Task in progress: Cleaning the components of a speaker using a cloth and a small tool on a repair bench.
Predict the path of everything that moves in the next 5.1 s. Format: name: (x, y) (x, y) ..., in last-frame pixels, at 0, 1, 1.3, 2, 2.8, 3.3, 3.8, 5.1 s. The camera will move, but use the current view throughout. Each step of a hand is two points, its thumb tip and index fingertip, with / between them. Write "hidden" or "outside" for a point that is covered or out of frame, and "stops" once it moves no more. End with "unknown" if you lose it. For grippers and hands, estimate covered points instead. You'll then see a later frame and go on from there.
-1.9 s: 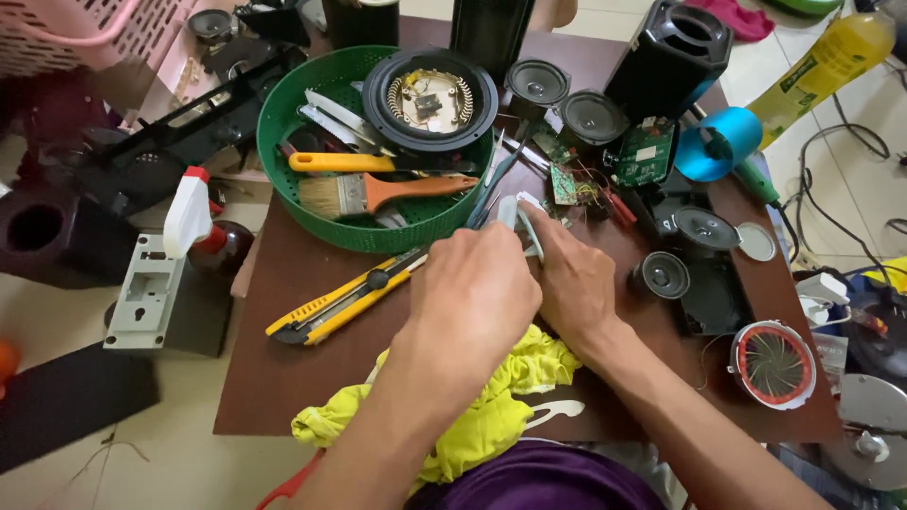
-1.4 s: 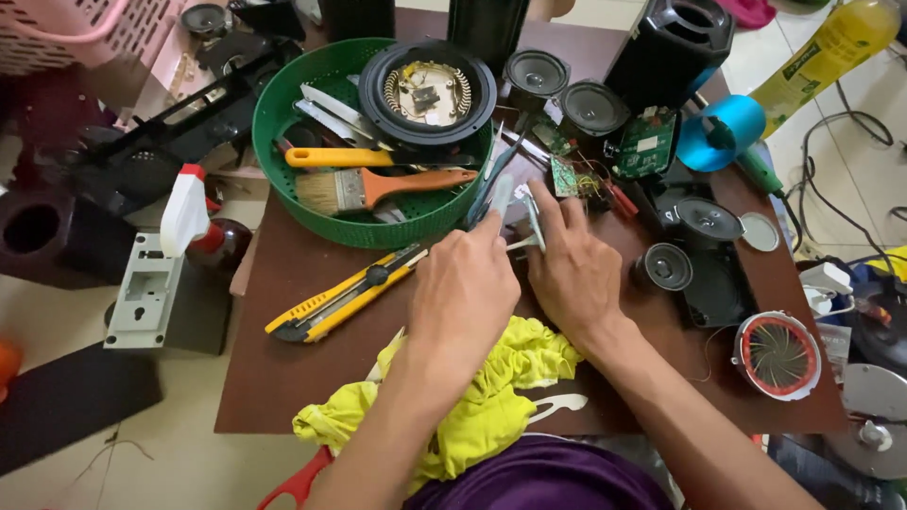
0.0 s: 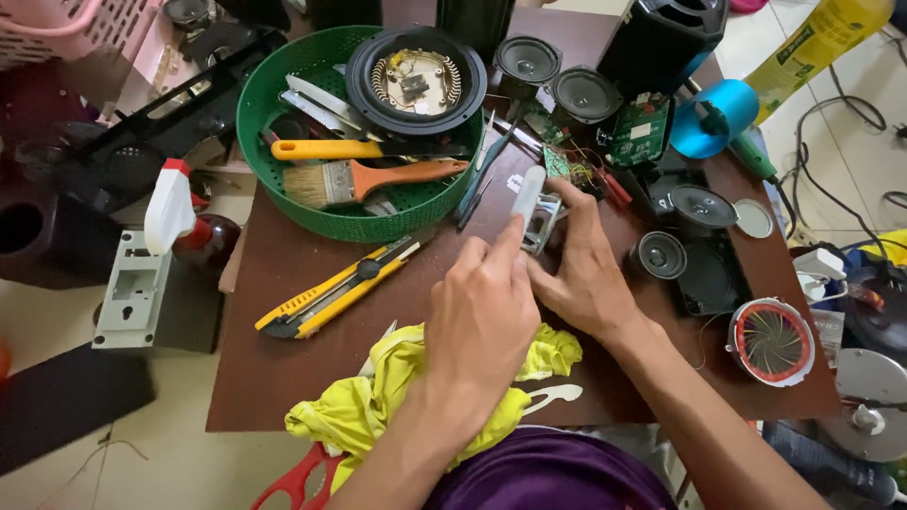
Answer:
flat grey nail file: (524, 205) (534, 189) (523, 180) (530, 199) (527, 202) (528, 207) (518, 199) (515, 182)
left hand: (515, 262)/(521, 220) (521, 251)/(526, 207) (519, 255)/(521, 205) (523, 262)/(525, 218) (521, 266)/(522, 222) (524, 273)/(524, 231) (516, 271)/(515, 222) (515, 244)/(516, 201)
right hand: (516, 258)/(551, 173) (529, 251)/(548, 176) (526, 243)/(539, 178) (527, 247)/(544, 176) (525, 242)/(542, 178) (524, 246)/(547, 172) (520, 253)/(537, 171) (523, 243)/(549, 172)

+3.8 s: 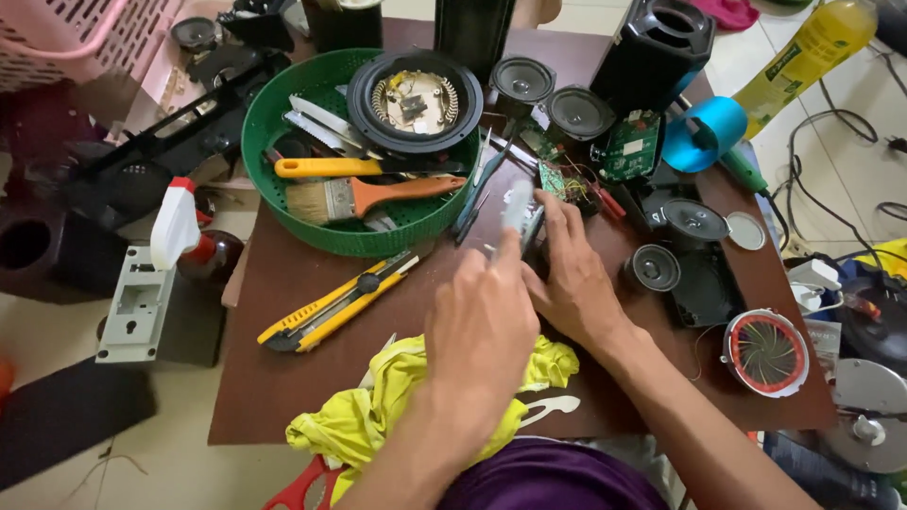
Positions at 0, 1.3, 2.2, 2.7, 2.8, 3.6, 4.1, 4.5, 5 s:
flat grey nail file: (514, 214) (512, 198) (503, 229) (482, 233) (503, 235) (511, 231) (514, 227) (507, 217) (510, 226)
left hand: (513, 284)/(512, 236) (512, 258)/(513, 216) (500, 287)/(502, 247) (480, 279)/(481, 242) (498, 288)/(502, 251) (508, 291)/(501, 246) (513, 290)/(504, 244) (511, 278)/(502, 249) (513, 287)/(504, 261)
right hand: (518, 266)/(534, 187) (521, 257)/(545, 188) (517, 249)/(556, 172) (509, 251)/(555, 187) (512, 254)/(556, 188) (516, 247)/(563, 199) stops

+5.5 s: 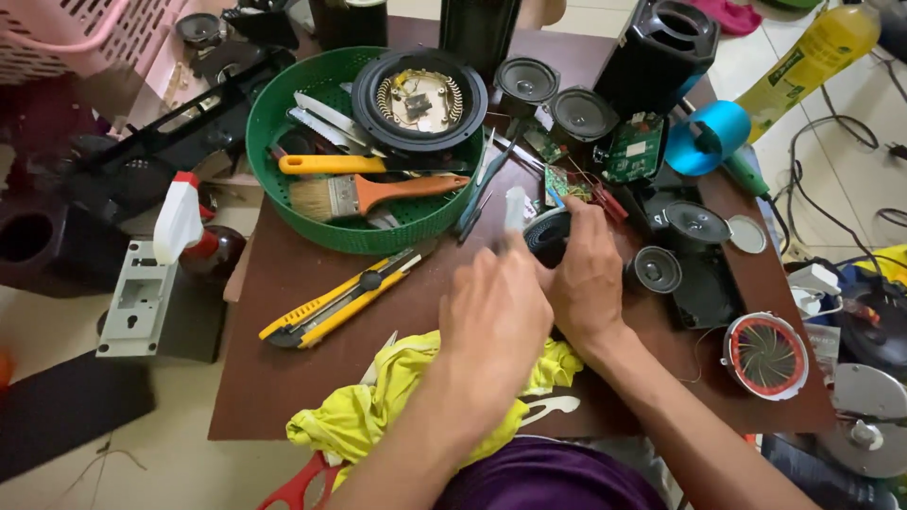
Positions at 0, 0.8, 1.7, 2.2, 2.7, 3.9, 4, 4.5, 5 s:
flat grey nail file: (513, 220) (487, 224) (473, 239) (502, 239) (491, 257) (485, 238) stops
round grey perforated speaker housing piece: (547, 232) (550, 232) (531, 243) (527, 244) (536, 242) (512, 224) (512, 224) (515, 224) (525, 213)
left hand: (521, 281)/(504, 249) (485, 280)/(483, 246) (469, 289)/(469, 253) (492, 283)/(495, 256) (479, 303)/(485, 278) (478, 290)/(481, 253) (478, 289)/(480, 252) (478, 284)/(481, 248) (486, 295)/(486, 254)
right hand: (519, 241)/(562, 194) (517, 243)/(568, 194) (512, 260)/(529, 204) (514, 264)/(522, 220) (518, 258)/(539, 222) (541, 228)/(555, 190) (541, 234)/(552, 187) (541, 249)/(528, 209) (532, 243)/(546, 235)

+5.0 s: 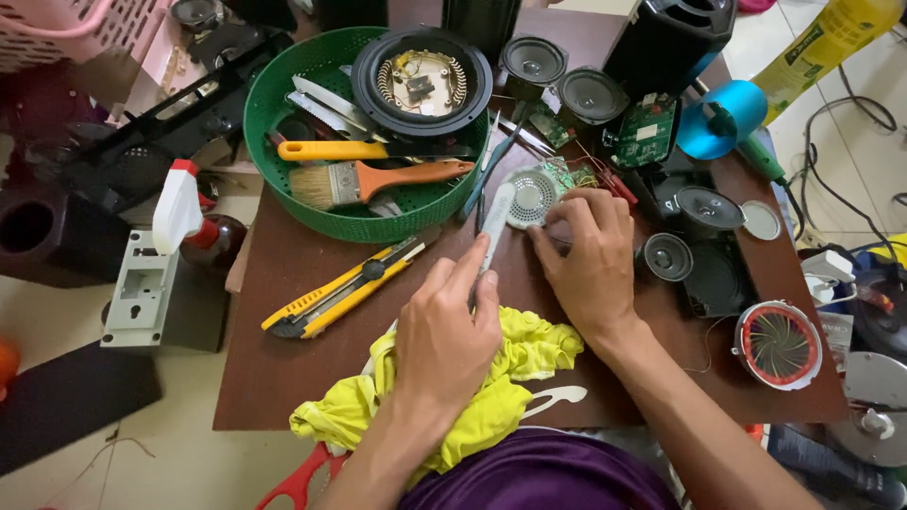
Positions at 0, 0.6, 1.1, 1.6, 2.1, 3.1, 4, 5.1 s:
flat grey nail file: (493, 227) (499, 230) (489, 227) (509, 227) (527, 236) (527, 219) (476, 203) (484, 196)
round grey perforated speaker housing piece: (530, 198) (539, 193) (526, 208) (558, 229) (559, 225) (564, 220) (586, 215) (594, 209)
left hand: (490, 283)/(490, 241) (495, 288)/(494, 245) (488, 280)/(485, 234) (517, 288)/(511, 236) (541, 286)/(532, 240) (549, 249)/(540, 233) (489, 265)/(486, 228) (520, 242)/(520, 231)
right hand: (537, 229)/(552, 221) (542, 233)/(557, 184) (537, 221)/(537, 215) (607, 191)/(560, 211) (578, 209)/(580, 221) (556, 217)/(578, 230) (604, 196)/(607, 215) (617, 196)/(612, 211)

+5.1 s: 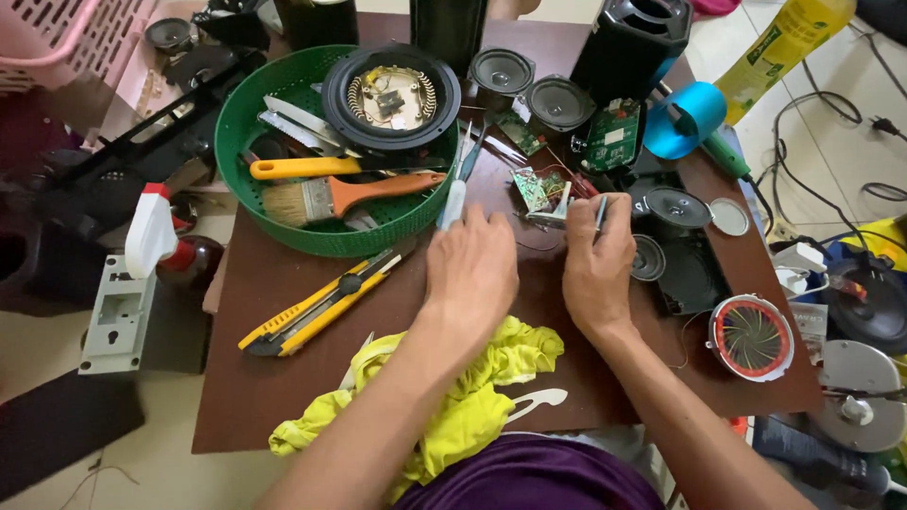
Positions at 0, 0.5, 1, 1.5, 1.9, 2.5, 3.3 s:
flat grey nail file: (452, 208) (460, 223) (482, 243) (449, 246) stops
small black screwdriver: hidden hidden (479, 222) hidden hidden hidden (461, 271)
left hand: (496, 251)/(496, 240) (501, 280)/(499, 257) (496, 290)/(470, 259) (487, 293)/(472, 278) (487, 302)/(484, 277) (487, 297)/(465, 262) (473, 286)/(466, 267)

